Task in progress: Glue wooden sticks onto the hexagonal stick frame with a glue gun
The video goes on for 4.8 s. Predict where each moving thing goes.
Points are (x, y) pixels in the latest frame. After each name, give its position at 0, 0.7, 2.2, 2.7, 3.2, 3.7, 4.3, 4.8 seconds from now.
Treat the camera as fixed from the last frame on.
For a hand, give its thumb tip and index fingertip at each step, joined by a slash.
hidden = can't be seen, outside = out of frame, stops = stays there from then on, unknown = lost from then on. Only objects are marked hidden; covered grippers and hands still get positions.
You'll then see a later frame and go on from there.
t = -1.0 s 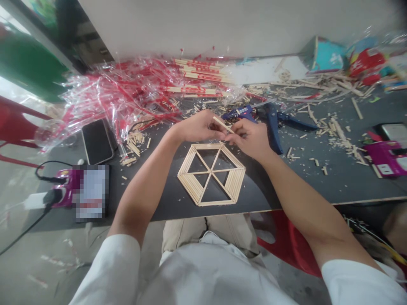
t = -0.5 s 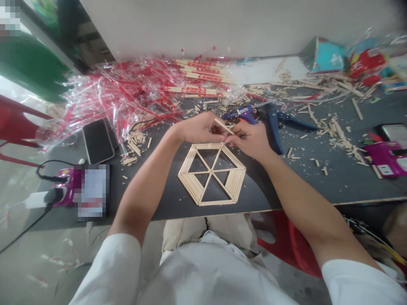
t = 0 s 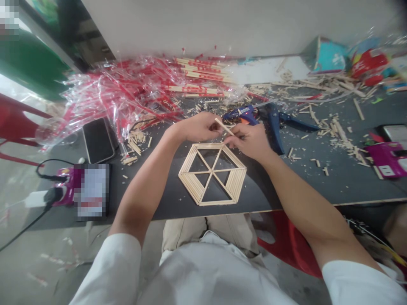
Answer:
wooden stick: (225, 127) (211, 145) (207, 148) stops
left hand: (217, 135)/(215, 137) (195, 128)/(194, 128) (196, 148)/(197, 149) (196, 148)/(198, 149) (194, 148)/(197, 149) (208, 149)/(207, 148) (199, 136)/(199, 138) (203, 137)/(204, 139)
right hand: (222, 142)/(230, 142) (216, 147)/(219, 148) (213, 153)/(218, 154) (213, 151)/(217, 151) (212, 150)/(218, 152) (212, 151)/(216, 153) stops

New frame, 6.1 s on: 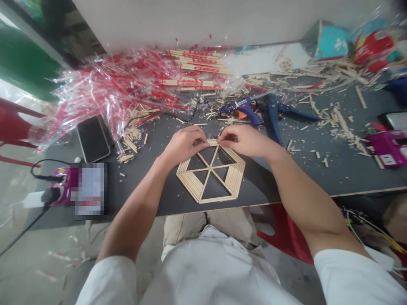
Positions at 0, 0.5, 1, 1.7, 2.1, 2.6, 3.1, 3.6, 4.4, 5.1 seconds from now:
wooden stick: (212, 142) (208, 143) (212, 142) (213, 141) (214, 142) (214, 142) (215, 141) (213, 137) (208, 132) (209, 133)
left hand: (207, 144)/(205, 146) (202, 132)/(200, 136) (206, 139)/(205, 141) (211, 145)/(209, 148) (211, 146)/(209, 149) (211, 144)/(209, 149) (213, 143)/(210, 146) (210, 140)/(209, 140) (204, 135)/(205, 136) (204, 136)/(204, 138)
right hand: (219, 143)/(221, 145) (219, 143)/(221, 145) (220, 144)/(221, 144) (220, 146)/(222, 144) (219, 147)/(221, 145) (219, 146)/(222, 144) (218, 146)/(223, 142) (212, 140)/(216, 138) (207, 135)/(209, 132) (209, 137)/(210, 134)

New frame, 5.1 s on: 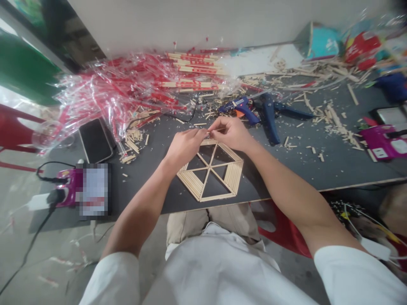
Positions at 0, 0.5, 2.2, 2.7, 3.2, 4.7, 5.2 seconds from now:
wooden stick: (209, 132) (208, 132) (218, 129) (223, 130) (221, 128) (215, 133) (213, 131)
dark blue cutting pliers: (270, 110) (270, 110) (270, 110) (270, 110) (284, 111) (228, 140) (225, 137)
left hand: (204, 136)/(203, 137) (203, 135)/(203, 136) (205, 135)/(206, 133) (209, 136)/(213, 135) (209, 135)/(212, 132) stops
right hand: (209, 136)/(210, 133) (206, 137)/(210, 134) (216, 136)/(215, 122) (262, 128)/(290, 104) (283, 126)/(286, 132) (232, 152)/(227, 158) (225, 146)/(236, 161)

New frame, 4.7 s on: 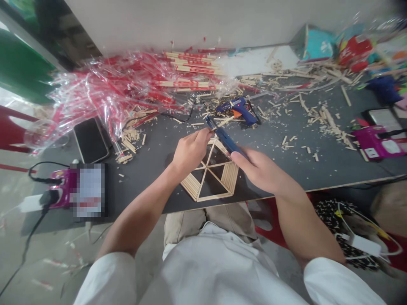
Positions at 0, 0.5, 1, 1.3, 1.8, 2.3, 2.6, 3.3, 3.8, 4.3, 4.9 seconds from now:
wooden stick: (212, 133) (211, 131) (202, 124) (199, 135) (194, 131) (188, 118) (187, 120) stops
dark blue cutting pliers: (225, 140) (221, 137) (218, 128) (258, 112) (280, 119) (283, 121) stops
blue hot glue gun: (238, 107) (238, 107) (238, 107) (238, 107) (238, 107) (235, 106) (232, 105) (223, 107) (222, 107) (221, 107) (224, 104)
left hand: (209, 134)/(209, 134) (207, 133)/(208, 132) (199, 128)/(199, 128) (204, 146)/(197, 138) (198, 138)/(191, 139) (189, 119)/(193, 123) (191, 121)/(192, 120) (184, 114)/(183, 117) (187, 115)/(183, 118) stops
right hand: (229, 152)/(225, 158) (222, 146)/(233, 160) (222, 139)/(232, 153) (254, 124)/(256, 135) (271, 124)/(300, 124) unknown

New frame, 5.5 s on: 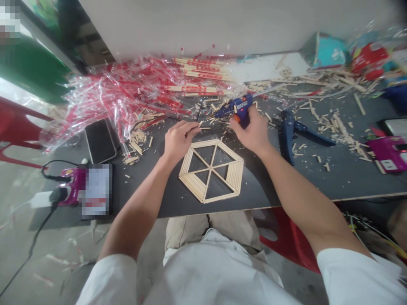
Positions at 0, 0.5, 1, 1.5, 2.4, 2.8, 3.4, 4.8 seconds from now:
wooden stick: (199, 125) (200, 126) (201, 127) (201, 125) (210, 133) (208, 137) (201, 146) (200, 146)
blue hot glue gun: (237, 107) (234, 108) (235, 108) (245, 108) (247, 113) stops
left hand: (198, 129)/(200, 127) (198, 129)/(202, 127) (199, 130)/(202, 128) (202, 129)/(203, 128) (216, 140)/(211, 137) (195, 130)/(196, 127) (195, 132)/(196, 130) (196, 134)/(197, 132)
right hand: (229, 120)/(236, 114) (229, 121)/(235, 117) (229, 121)/(235, 118) (237, 117)/(252, 111) (207, 142)/(214, 133) (212, 138)/(210, 139) (207, 145)/(204, 150) (208, 146)/(204, 152)

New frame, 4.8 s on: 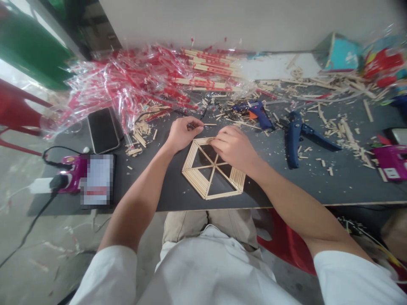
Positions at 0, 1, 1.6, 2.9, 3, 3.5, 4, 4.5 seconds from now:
wooden stick: (205, 141) (210, 141) (216, 141) stops
left hand: (201, 129)/(202, 128) (207, 130)/(208, 131) (214, 144)/(215, 144) stops
right hand: (213, 142)/(208, 148) (223, 132)/(219, 132) (220, 137)/(219, 137) (219, 139)/(219, 138) (219, 138)/(220, 137) (224, 126)/(231, 138) (225, 127)/(230, 136) (216, 142)/(222, 138)

